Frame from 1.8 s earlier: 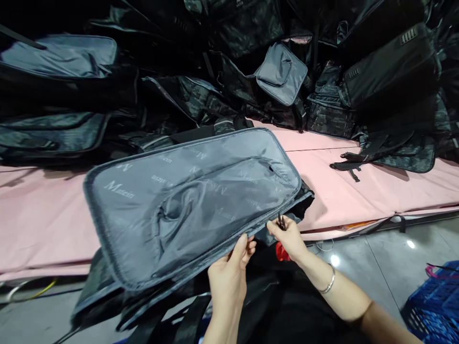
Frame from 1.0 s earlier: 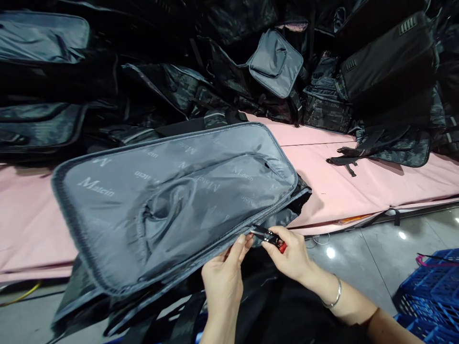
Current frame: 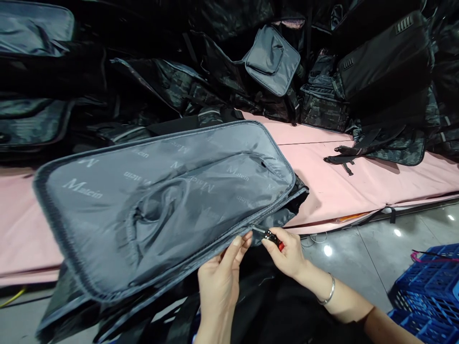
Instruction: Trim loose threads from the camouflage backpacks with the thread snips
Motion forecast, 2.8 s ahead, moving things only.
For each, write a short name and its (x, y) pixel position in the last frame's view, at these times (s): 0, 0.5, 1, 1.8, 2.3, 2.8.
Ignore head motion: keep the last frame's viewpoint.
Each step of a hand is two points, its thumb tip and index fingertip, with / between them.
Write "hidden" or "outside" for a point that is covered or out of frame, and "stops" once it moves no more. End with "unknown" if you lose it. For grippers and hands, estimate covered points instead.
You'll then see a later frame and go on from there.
camouflage backpack with grey lining: (172, 215) (172, 215) (171, 216) (170, 218) (182, 200) (176, 213)
red-handled thread snips: (271, 237) (262, 242) (265, 239) (261, 239) (293, 222) hidden
left hand: (242, 238)/(237, 236) (242, 240)/(238, 241) (240, 241)/(238, 239) (241, 241)/(238, 240) (222, 243)/(219, 247) (195, 265)/(194, 273)
right hand: (266, 241)/(265, 240) (258, 247)/(256, 244) (262, 244)/(259, 239) (258, 244)/(255, 240) (290, 221)/(282, 221) unknown

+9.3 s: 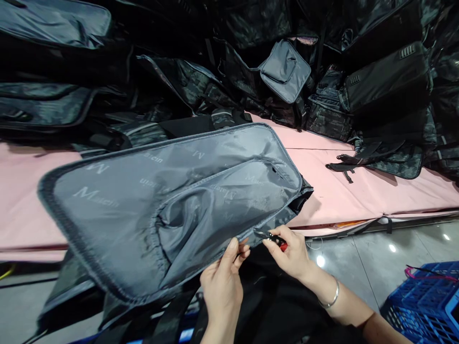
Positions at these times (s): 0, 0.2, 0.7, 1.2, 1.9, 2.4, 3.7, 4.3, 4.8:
red-handled thread snips: (274, 239) (268, 241) (269, 240) (267, 237) (273, 236) (267, 240) (272, 239) (272, 243) (265, 242)
right hand: (267, 242)/(267, 239) (263, 246)/(263, 241) (262, 245)/(263, 240) (259, 245)/(261, 238) (265, 243)/(267, 237) (258, 248)/(259, 242) (264, 245)/(264, 239) (264, 247)/(266, 245) (259, 248)/(260, 243)

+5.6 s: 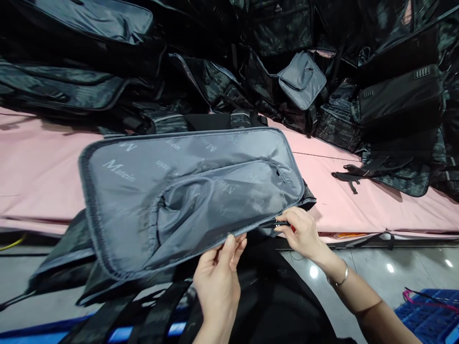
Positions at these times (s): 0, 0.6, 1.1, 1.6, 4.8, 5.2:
camouflage backpack with grey lining: (192, 208) (188, 209) (189, 209) (192, 208) (204, 181) (206, 176)
red-handled thread snips: (280, 224) (273, 216) (269, 217) (273, 215) (293, 227) (291, 229)
left hand: (236, 235)/(234, 238) (237, 237)/(235, 240) (236, 237)/(234, 240) (223, 238)/(227, 244) (272, 150)/(272, 149) (271, 176)/(268, 179)
right hand: (276, 227)/(277, 223) (268, 222)/(272, 217) (264, 222)/(268, 219) (270, 220)/(273, 217) (283, 220)/(281, 220) (279, 225)/(280, 229)

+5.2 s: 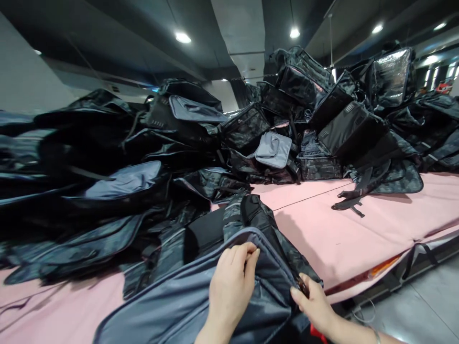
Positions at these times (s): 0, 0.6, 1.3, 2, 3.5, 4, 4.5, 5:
camouflage backpack with grey lining: (208, 277) (200, 286) (201, 281) (209, 276) (181, 323) (209, 323) outside (233, 341)
red-handled thread snips: (304, 290) (279, 242) (279, 241) (289, 252) (257, 252) (305, 261) (323, 297) (316, 269)
left hand: (257, 252)/(256, 254) (268, 242)/(258, 259) (256, 252)/(261, 247) (262, 253)/(264, 250) (227, 317)/(234, 324) outside outside outside
right hand: (290, 292)/(294, 296) (271, 244)/(275, 255) (272, 241)/(275, 246) (279, 240)/(281, 258) (241, 246)/(251, 259) (293, 265)/(293, 255) (313, 306)/(312, 302) (306, 273)/(308, 269)

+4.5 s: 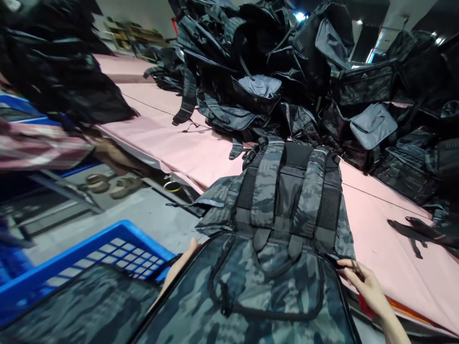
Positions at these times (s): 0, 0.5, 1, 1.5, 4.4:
camouflage backpack with grey lining: (269, 244) (285, 231) (294, 224) (294, 218) (315, 196)
red-handled thread snips: (356, 273) (359, 250) (375, 242) (345, 268) (387, 229)
left hand: (202, 236)/(217, 243) (235, 225)/(234, 223) (247, 233)/(248, 235) (273, 241)/(272, 238) (287, 225)/(298, 213)
right hand: (346, 270)/(340, 265) (350, 245)/(348, 244) (363, 238)/(362, 237) (336, 256)/(332, 247) (384, 218)/(381, 221)

